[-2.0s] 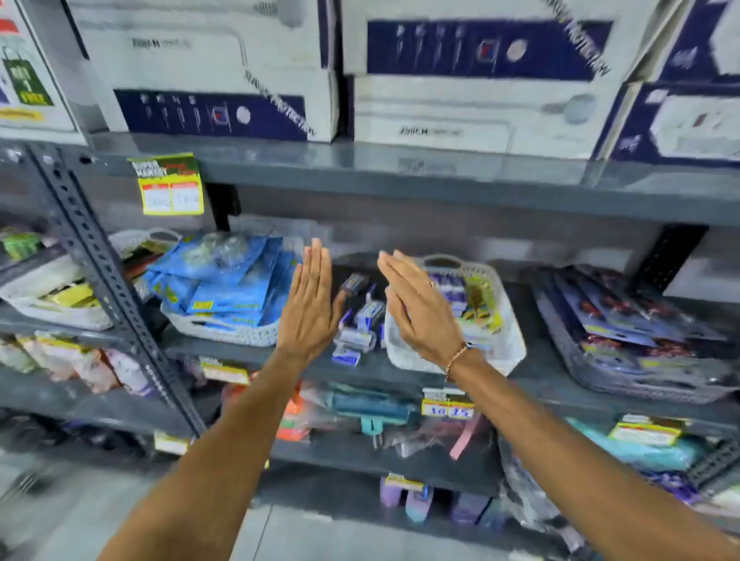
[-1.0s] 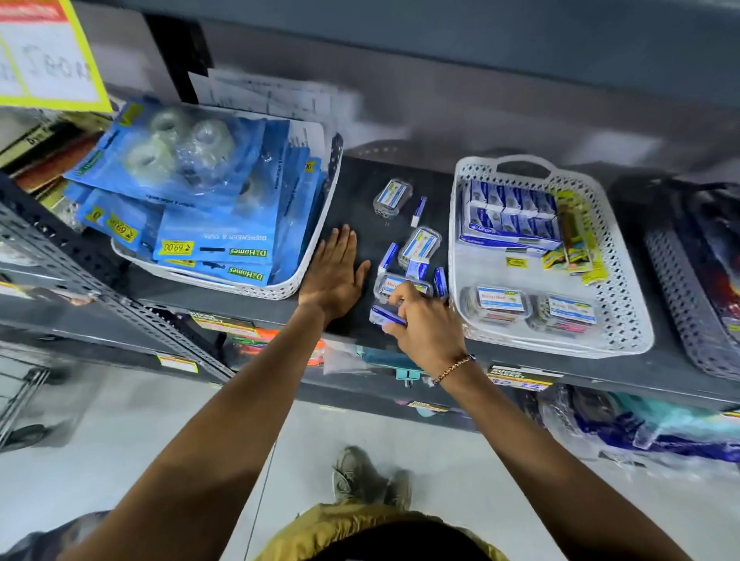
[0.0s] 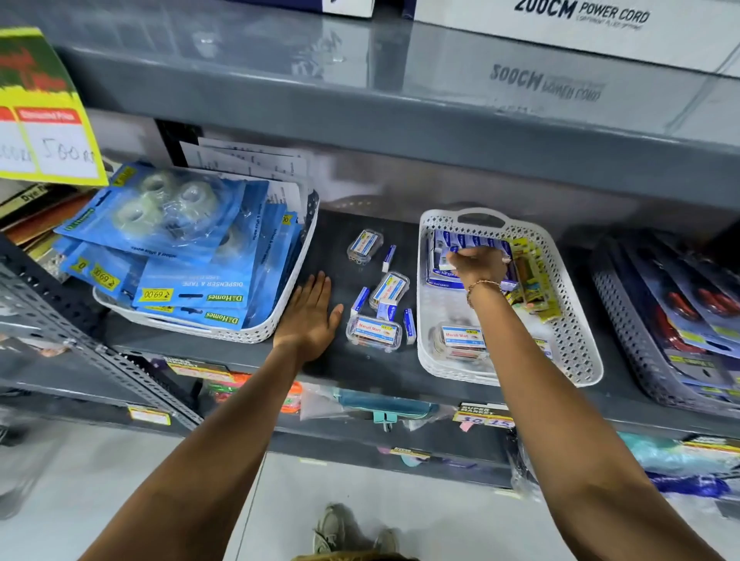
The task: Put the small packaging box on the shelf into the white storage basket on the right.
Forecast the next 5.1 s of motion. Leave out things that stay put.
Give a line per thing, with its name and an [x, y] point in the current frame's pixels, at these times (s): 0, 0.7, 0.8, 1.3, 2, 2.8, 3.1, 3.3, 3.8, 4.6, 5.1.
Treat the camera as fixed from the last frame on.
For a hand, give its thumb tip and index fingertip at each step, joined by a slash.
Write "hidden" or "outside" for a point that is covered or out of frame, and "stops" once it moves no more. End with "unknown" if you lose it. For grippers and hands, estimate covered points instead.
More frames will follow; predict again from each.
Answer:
small blue and white box: [360, 300] [360, 300] [360, 300] [350, 287] [473, 249] hidden hidden hidden hidden hidden hidden
small blue and white box: [409, 325] [409, 325] [409, 325] [409, 325] [409, 325] [409, 325] [409, 325] [409, 325] [409, 325] [409, 325] [407, 304]
right hand: [449, 251]/[449, 265] [397, 260]/[395, 263] [374, 278]/[369, 273] [357, 288]/[355, 278] [467, 257]/[470, 244] [464, 250]/[469, 273] [392, 294]/[399, 285] [389, 312]/[390, 300] [497, 243]/[494, 241] [432, 255]/[440, 260] [398, 313]/[398, 295]

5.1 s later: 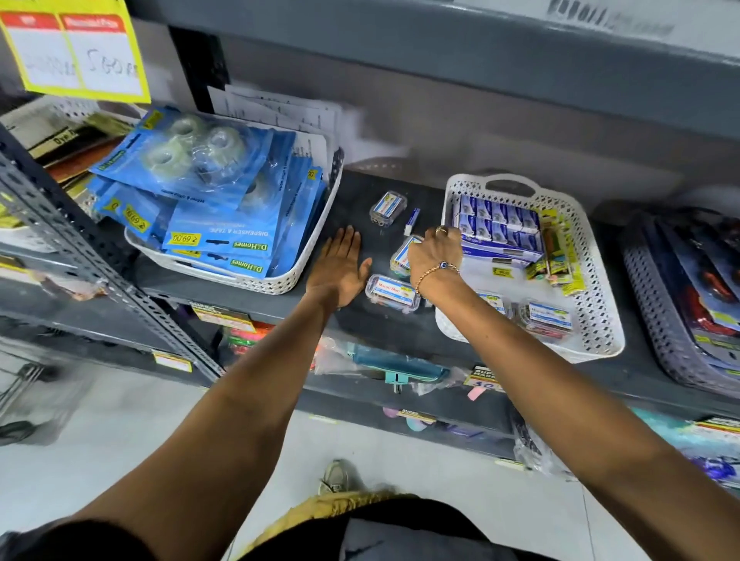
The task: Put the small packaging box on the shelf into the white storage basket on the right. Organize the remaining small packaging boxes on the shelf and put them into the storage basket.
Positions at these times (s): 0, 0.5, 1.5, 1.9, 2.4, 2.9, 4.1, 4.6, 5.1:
small blue and white box: [429, 266] [428, 239] [526, 236] hidden hidden hidden hidden hidden hidden
small blue and white box: [412, 221] [412, 221] [412, 221] [412, 221] [427, 214] [447, 205] [535, 239] hidden hidden
right hand: [418, 275]/[419, 258] [435, 230]/[439, 235] [527, 228]/[536, 235] [487, 189]/[488, 197] [406, 215]/[420, 203] [457, 217]/[452, 220] [538, 244]/[532, 235] [514, 250]/[513, 234] [493, 248]/[501, 230]

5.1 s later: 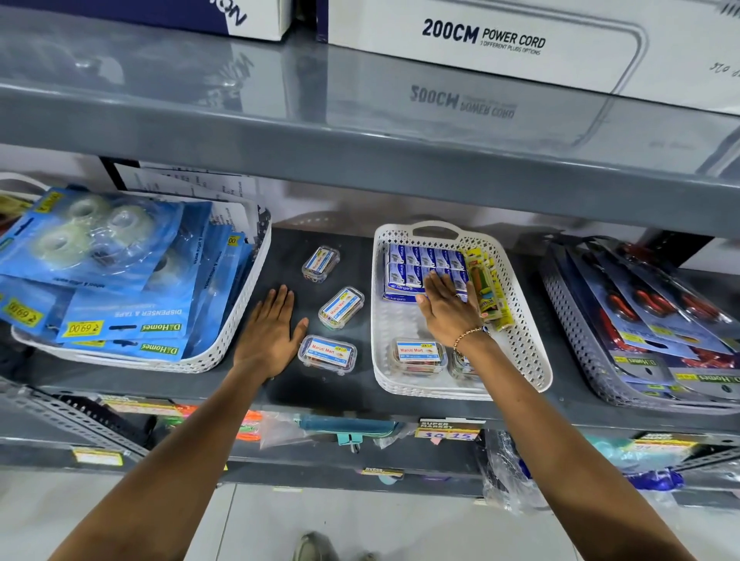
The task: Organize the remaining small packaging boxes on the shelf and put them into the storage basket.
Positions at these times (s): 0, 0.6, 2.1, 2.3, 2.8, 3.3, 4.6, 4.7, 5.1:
clear plastic case with label: [341, 307] [341, 307] [341, 307] [341, 307] [340, 307] [323, 303] [385, 285] [409, 289] [412, 310]
clear plastic case with label: [327, 354] [327, 354] [327, 354] [327, 354] [327, 354] [327, 354] [375, 301] [403, 302] [406, 322]
right hand: [422, 295]/[429, 275] [411, 295]/[414, 274] [442, 294]/[443, 273] [442, 290]/[443, 269] [355, 297]/[341, 283] [314, 328]/[326, 302] [371, 318]/[384, 281] [400, 322]/[410, 286] [405, 337]/[411, 305]

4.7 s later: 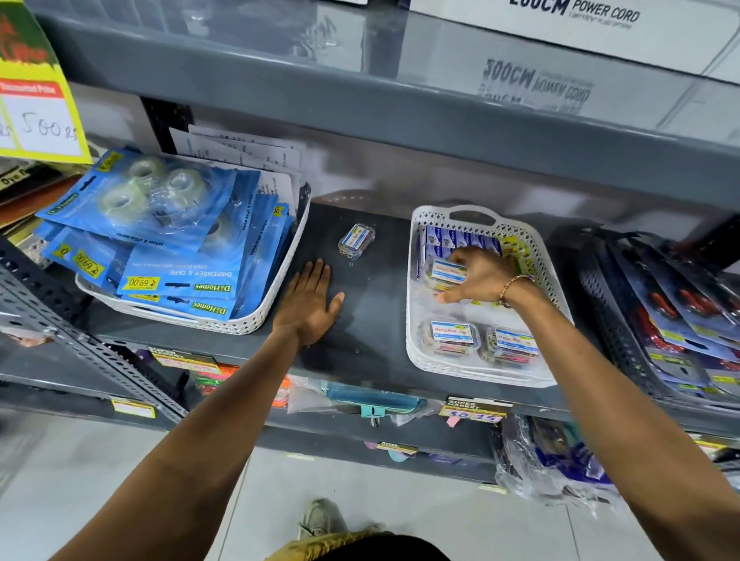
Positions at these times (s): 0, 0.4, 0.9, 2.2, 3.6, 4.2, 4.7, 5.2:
clear plastic case with label: [446, 271] [445, 292] [444, 296] hidden [451, 298] stops
clear plastic case with label: [439, 283] [439, 304] [440, 308] hidden [447, 310] stops
clear plastic case with label: [356, 241] [356, 241] [356, 241] [350, 245] [498, 310] stops
right hand: [437, 302]/[447, 268] [438, 318]/[444, 288] [444, 321]/[443, 293] [352, 261]/[348, 229] [503, 326]/[496, 301] [499, 367]/[498, 324] [483, 355]/[488, 307] [451, 356]/[453, 315]

